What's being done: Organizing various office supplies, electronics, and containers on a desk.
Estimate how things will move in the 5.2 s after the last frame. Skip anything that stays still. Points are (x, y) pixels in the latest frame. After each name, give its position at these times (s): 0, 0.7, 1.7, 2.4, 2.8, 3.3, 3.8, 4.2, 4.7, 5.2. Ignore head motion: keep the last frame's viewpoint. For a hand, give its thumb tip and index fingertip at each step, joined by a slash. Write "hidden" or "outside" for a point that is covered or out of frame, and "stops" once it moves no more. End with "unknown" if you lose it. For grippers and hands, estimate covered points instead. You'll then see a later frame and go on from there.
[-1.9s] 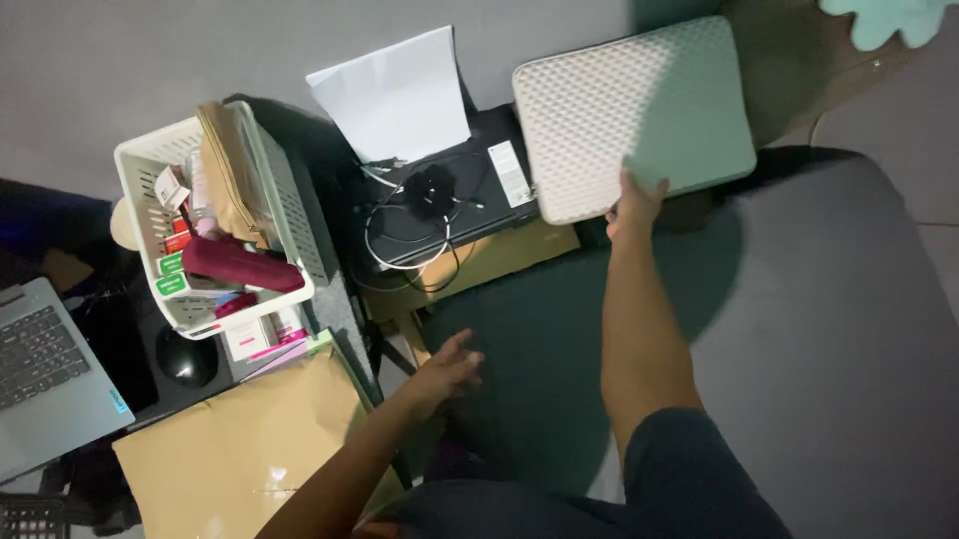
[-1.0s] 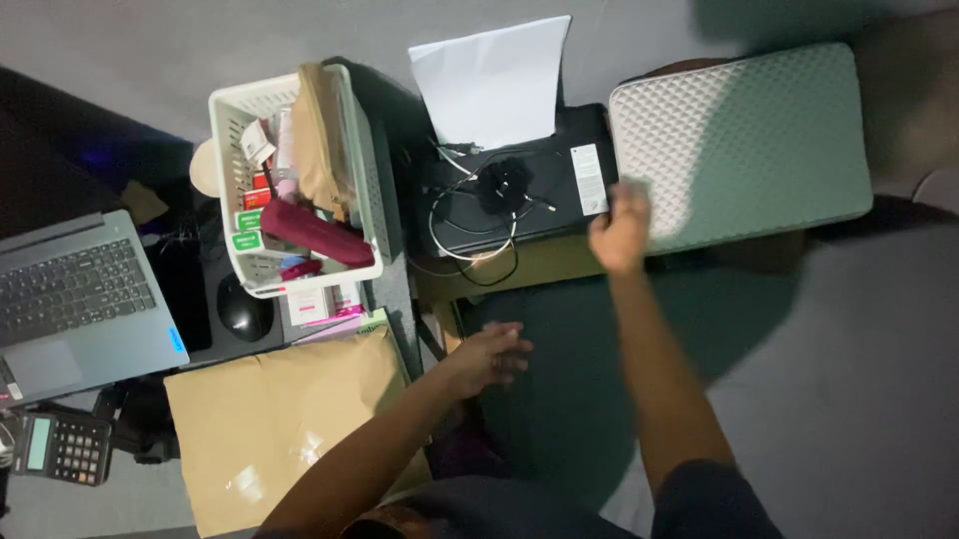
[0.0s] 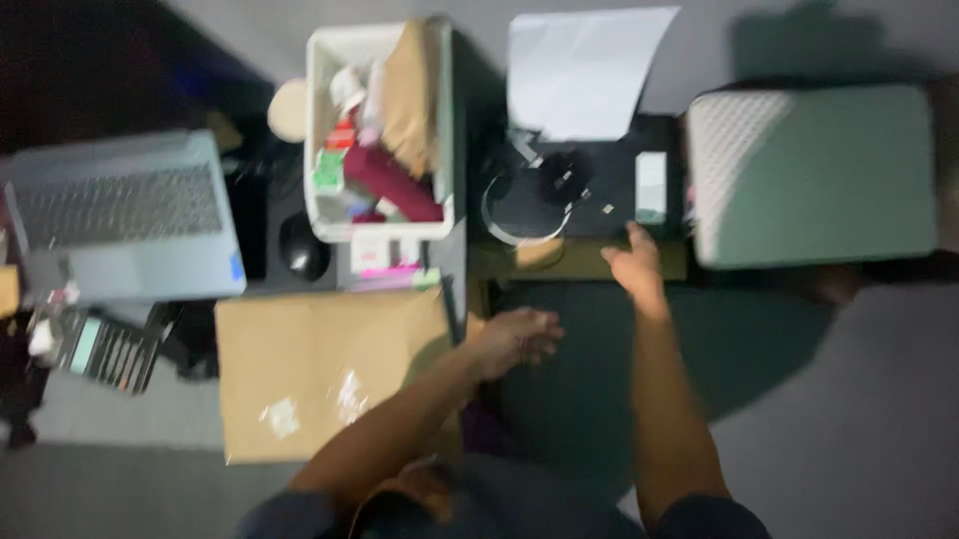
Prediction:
large brown envelope: (333, 374) (318, 384) (350, 371) stops
black strap mount bundle: (189, 341) (189, 341) (189, 341) (189, 341) (192, 338) (129, 395) (52, 394) (59, 393) (245, 273) (299, 80)
left hand: (544, 314)/(554, 316) (333, 410)/(324, 377) (272, 387)/(249, 364) (258, 384)/(232, 362) (211, 390)/(159, 340) (69, 392)/(81, 371) outside/(12, 390) (8, 403)/(29, 375) (185, 325)/(206, 292) (273, 316)/(288, 304)
right hand: (605, 252)/(638, 224) (443, 393)/(457, 370) (449, 391)/(464, 381) (443, 409)/(462, 388) (260, 448)/(255, 434) (67, 478)/(89, 402) (37, 434)/(53, 405) (31, 437)/(50, 371) (218, 305)/(254, 272) (310, 96)/(324, 39)

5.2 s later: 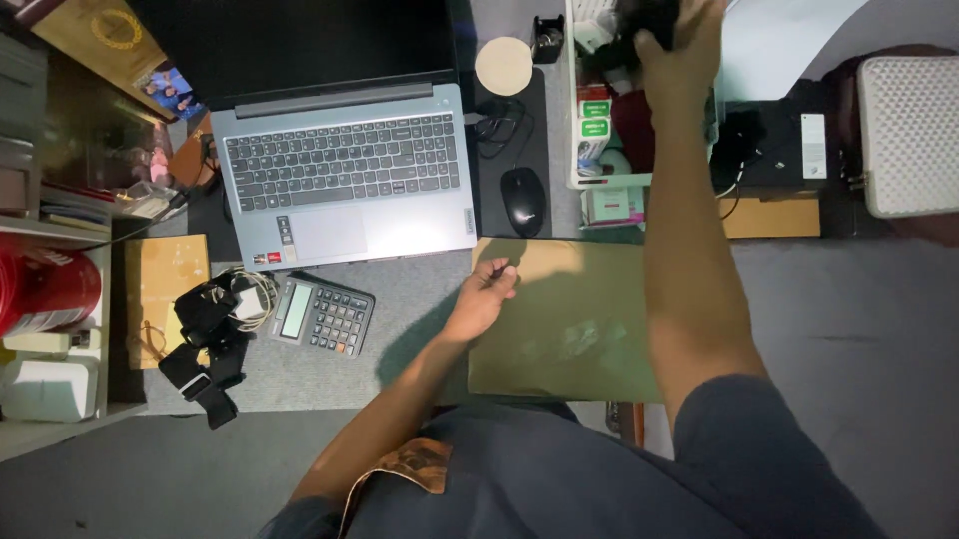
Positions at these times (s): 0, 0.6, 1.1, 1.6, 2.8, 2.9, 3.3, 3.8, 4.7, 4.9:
black strap mount bundle: (641, 24) (600, 41) stops
maroon case: (634, 129) (696, 130) (668, 126) (694, 123) stops
black calculator: (322, 314) (322, 314) (322, 314) (321, 308) (500, 306) (539, 290) (545, 292) stops
black strap bundle with buckle: (210, 341) (210, 341) (210, 341) (210, 341) (210, 341) (210, 341) (210, 341) (193, 332) (204, 343) (228, 329)
white charger with coiled cable: (249, 302) (249, 302) (249, 302) (249, 302) (249, 302) (249, 302) (249, 302) (249, 302) (299, 336) (304, 331)
left hand: (512, 271)/(509, 262) (529, 295)/(530, 286) (526, 297)/(527, 286) (370, 313)/(372, 308) (457, 338)/(462, 297) (494, 323)/(499, 285) (476, 290)/(470, 267) (205, 367)/(172, 358) (245, 394)/(206, 330) (247, 380)/(238, 322)
right hand: (641, 41)/outside (710, 130)/(750, 98) (674, 121)/(689, 84) (496, 225)/(501, 213) (538, 307)/(529, 299) (584, 293)/(573, 304) (527, 300)/(541, 280) (259, 353)/(243, 331) (278, 375)/(284, 318) (282, 378)/(278, 320)

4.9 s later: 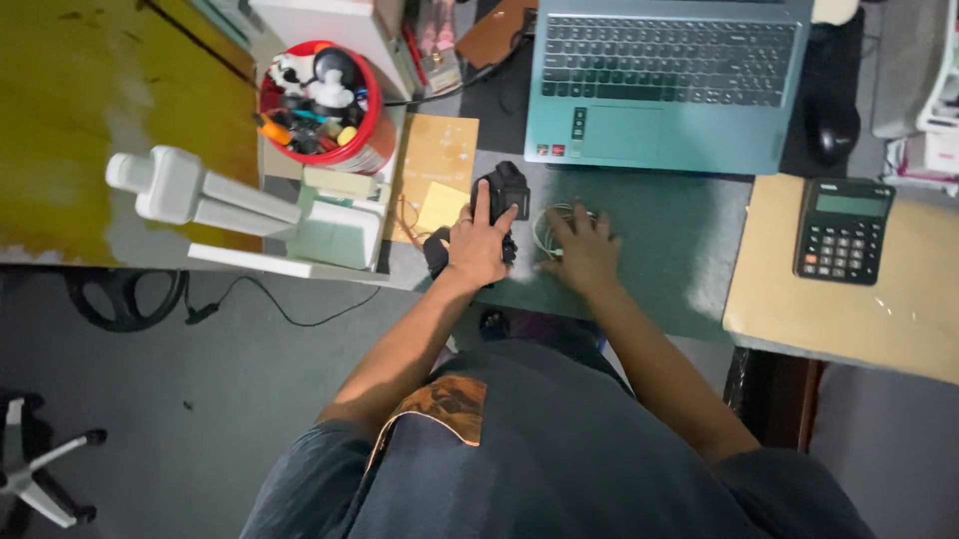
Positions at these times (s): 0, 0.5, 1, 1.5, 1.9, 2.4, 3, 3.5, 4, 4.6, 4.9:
black strap bundle with buckle: (489, 214) (610, 227) (873, 206) (939, 177) (941, 177) (946, 173) outside outside outside outside outside
white charger with coiled cable: (560, 231) (665, 239) outside outside outside outside outside outside outside stops
left hand: (505, 266)/(517, 204) (627, 246)/(621, 206) (928, 204)/(887, 185) outside/(937, 147) outside/(935, 152) outside/(935, 159) outside/(944, 152) outside/(939, 137) outside outside outside/(957, 106)
right hand: (539, 271)/(553, 210) (663, 252)/(673, 225) outside outside outside outside outside outside (939, 201)/outside outside outside

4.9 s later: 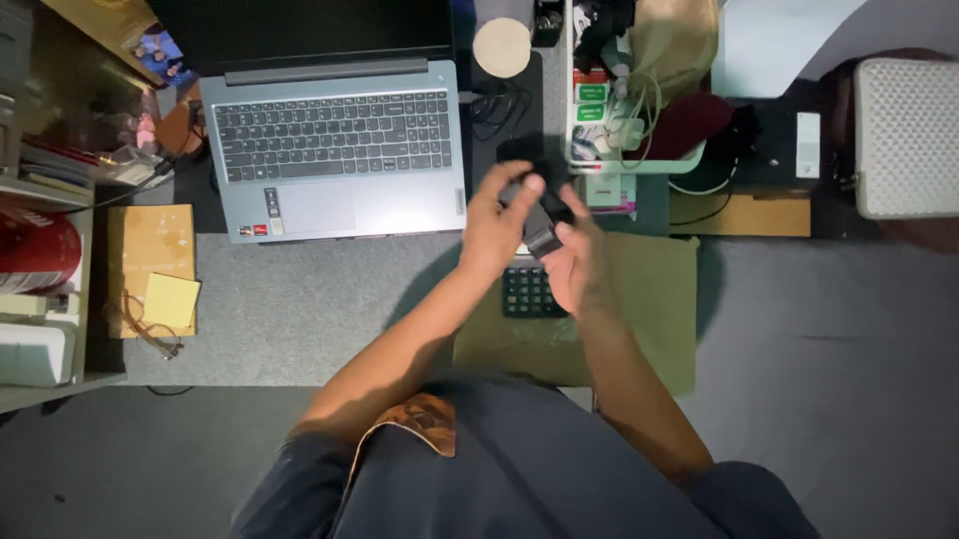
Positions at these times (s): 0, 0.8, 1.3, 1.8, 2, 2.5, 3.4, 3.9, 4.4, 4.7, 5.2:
black strap bundle with buckle: (536, 207) (605, 21) (587, 90) stops
yellow sticky note pad: (171, 301) (171, 301) (171, 301) (171, 301) (151, 303) (240, 293) (557, 285) (564, 261) (601, 262) (596, 262) (620, 186)
thin-framed eyeglasses: (148, 326) (148, 326) (148, 326) (148, 326) (129, 323) (175, 324) (424, 290) (483, 267) (484, 269) (484, 270) (466, 274)
left hand: (540, 184)/(531, 170) (522, 201)/(510, 164) (358, 235)/(350, 222) (159, 341)/(110, 343) (165, 344)/(115, 334) (194, 354)/(187, 334) (447, 305)/(461, 287) (498, 279)/(506, 254) (499, 276)/(508, 243) (499, 280)/(509, 247) (481, 277)/(490, 263)
right hand: (556, 224)/(554, 182) (613, 73)/(654, 30) (408, 220)/(408, 210) (193, 313)/(184, 301) (162, 328)/(159, 278) (247, 294)/(251, 278) (565, 299)/(575, 279) (578, 267)/(577, 256) (619, 267)/(627, 260) (615, 270)/(620, 266) (648, 170)/(648, 157)

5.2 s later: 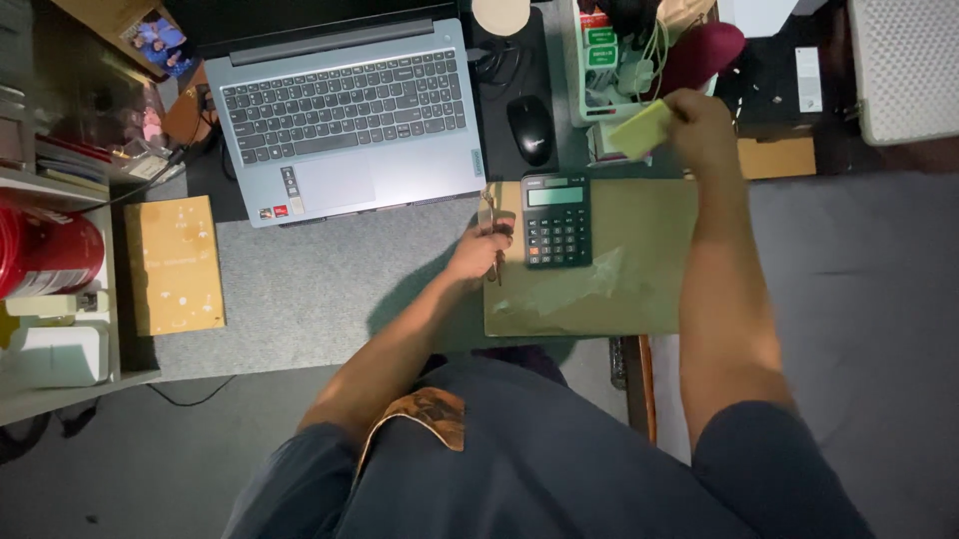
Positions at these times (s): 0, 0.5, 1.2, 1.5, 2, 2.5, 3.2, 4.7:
yellow sticky note pad: (641, 130) (647, 79) (661, 96) (661, 96) (661, 96) (661, 96) (661, 96) hidden
thin-framed eyeglasses: (494, 235) (493, 233) (476, 218) (485, 219) (619, 245) (610, 228) (602, 234) (602, 234)
small cream rectangular case: (40, 305) (40, 305) (40, 305) (40, 305) (40, 305) (40, 305) (40, 305) (7, 323)
left hand: (507, 239)/(514, 225) (505, 240)/(512, 227) (492, 236)/(492, 229) (497, 219)/(495, 207) (546, 234)/(528, 207) (511, 236)/(499, 214) (250, 307)/(194, 298) (248, 380)/(210, 337)
right hand: (669, 109)/(668, 96) (677, 70)/(671, 61) (571, 146)/(577, 150) (489, 249)/(490, 235) (615, 241)/(628, 236) (588, 231)/(608, 210) (360, 333)/(353, 323) (77, 321)/(59, 295)

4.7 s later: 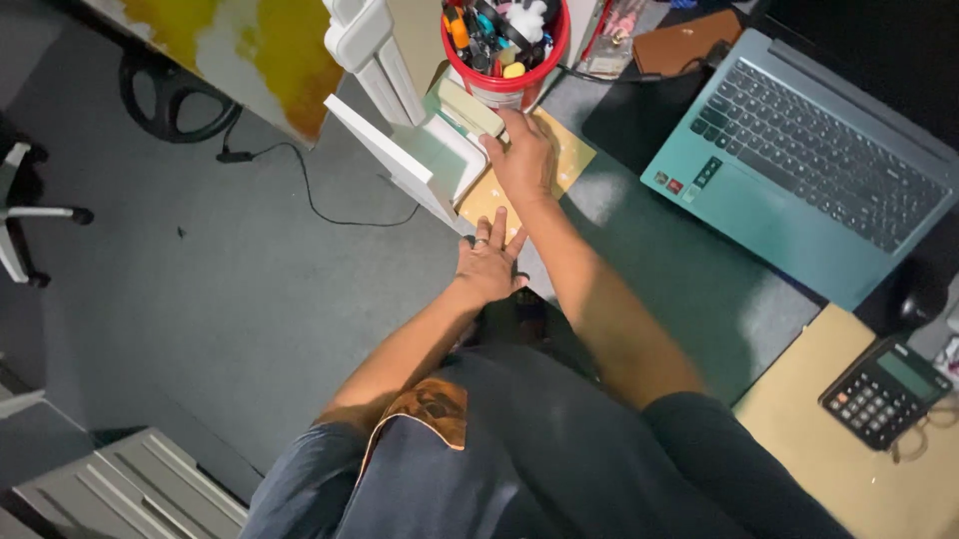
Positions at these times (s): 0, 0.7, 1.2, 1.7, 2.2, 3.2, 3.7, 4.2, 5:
small clear glass bottle: (605, 57) (605, 57) (605, 57) (605, 57) (605, 57) (626, 49) (578, 85) (571, 64) (561, 49)
left hand: (524, 283)/(523, 225) (524, 287)/(527, 225) (525, 285)/(526, 226) (524, 198)/(518, 179) (503, 171)/(496, 134) (524, 251)/(532, 196) (519, 254)/(532, 195) (564, 174)/(558, 141) (527, 88)/(522, 68)
right hand: (485, 140)/(500, 112) (502, 147)/(512, 120) (490, 145)/(500, 119) (527, 124)/(543, 94) (520, 123)/(549, 69) (638, 58)/(639, 37) (585, 96)/(602, 72) (562, 76)/(587, 43) (556, 68)/(578, 50)

